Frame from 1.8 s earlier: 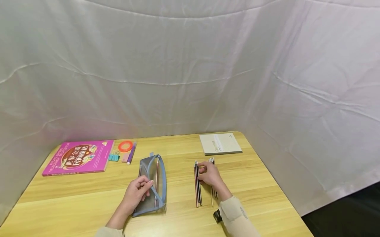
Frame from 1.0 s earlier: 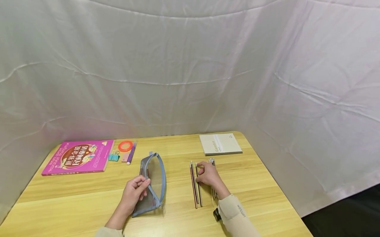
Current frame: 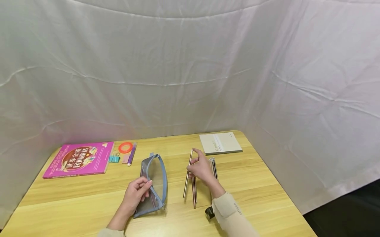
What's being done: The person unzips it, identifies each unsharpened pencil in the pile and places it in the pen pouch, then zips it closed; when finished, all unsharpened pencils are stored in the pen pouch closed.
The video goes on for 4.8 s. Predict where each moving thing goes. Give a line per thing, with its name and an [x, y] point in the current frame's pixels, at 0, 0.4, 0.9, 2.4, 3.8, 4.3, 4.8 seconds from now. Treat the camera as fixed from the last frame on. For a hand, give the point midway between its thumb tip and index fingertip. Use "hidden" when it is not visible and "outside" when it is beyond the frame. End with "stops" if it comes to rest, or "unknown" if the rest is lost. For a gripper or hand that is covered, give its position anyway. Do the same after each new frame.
dark unsharpened pencil: [188, 174] [176, 176] [168, 175] [161, 182] hidden hidden hidden
right hand: [191, 158] [180, 159] [172, 160] [164, 169] [196, 164] [195, 171] [196, 170]

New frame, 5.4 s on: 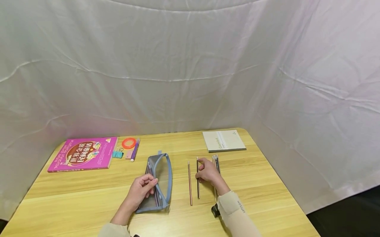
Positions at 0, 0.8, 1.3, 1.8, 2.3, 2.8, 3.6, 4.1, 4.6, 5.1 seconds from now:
dark unsharpened pencil: [198, 178] [199, 178] [200, 176] [200, 176] [199, 176] [199, 176] [190, 173] [178, 174] [171, 175] [166, 178]
right hand: [198, 169] [200, 166] [200, 165] [201, 165] [201, 165] [201, 166] [194, 160] [183, 159] [174, 165] [167, 168]

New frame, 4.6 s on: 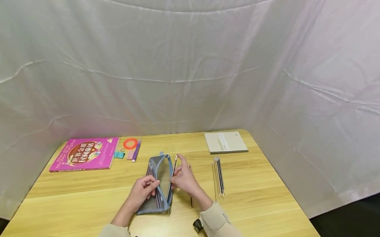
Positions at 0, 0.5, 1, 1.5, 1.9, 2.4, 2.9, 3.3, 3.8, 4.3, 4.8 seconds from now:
dark unsharpened pencil: [172, 176] [167, 179] [167, 182] [166, 182] [166, 181] [163, 178] [157, 175] hidden hidden hidden hidden
red unsharpened pencil: [192, 197] [192, 197] [192, 197] [192, 197] [192, 197] [188, 187] [188, 188] [190, 188] [190, 189] [190, 191] [187, 191]
left hand: [160, 184] [160, 185] [160, 185] [160, 185] [159, 185] [155, 182] [151, 179] [151, 180] [153, 181] stops
right hand: [175, 167] [169, 169] [172, 171] [171, 170] [183, 168] [190, 170] stops

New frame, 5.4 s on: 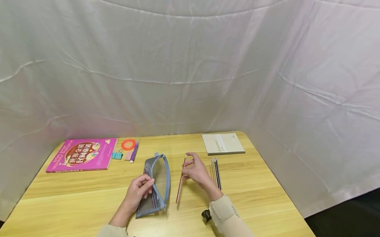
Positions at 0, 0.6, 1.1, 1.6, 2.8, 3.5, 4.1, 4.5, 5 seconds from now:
red unsharpened pencil: [181, 179] [172, 173] [168, 176] [163, 180] [163, 180] [163, 180] [163, 180] [162, 178] [161, 177]
right hand: [185, 163] [180, 158] [174, 164] [167, 169] [167, 170] [173, 170] [169, 176] stops

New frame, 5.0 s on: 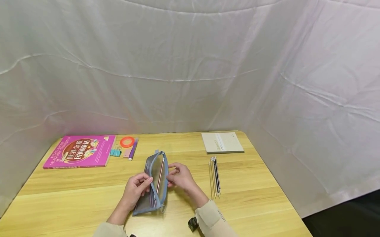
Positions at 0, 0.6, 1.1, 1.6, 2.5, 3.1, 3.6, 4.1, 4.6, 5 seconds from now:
blue mesh zipper pen pouch: [152, 184] [153, 183] [158, 182] [166, 171] [170, 183] [167, 191] [168, 196] stops
left hand: [152, 181] [152, 180] [155, 178] [165, 190] [150, 182] [144, 174] [148, 174] stops
right hand: [168, 173] [167, 171] [169, 166] [175, 160] [165, 173] [164, 170] [152, 166] [154, 167] [154, 168] [157, 164]

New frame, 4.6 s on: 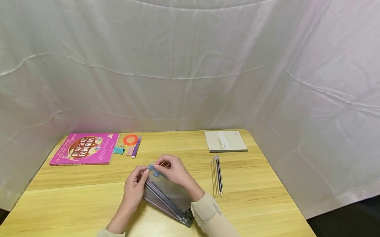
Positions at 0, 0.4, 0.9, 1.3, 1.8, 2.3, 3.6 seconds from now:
blue mesh zipper pen pouch: [170, 196] [170, 196] [170, 195] [169, 196] [148, 181] stops
left hand: [150, 170] [151, 170] [150, 170] [149, 171] [122, 167] [123, 168] [128, 174]
right hand: [156, 166] [159, 162] [159, 169] [158, 171] [181, 170] [184, 169] [177, 173]

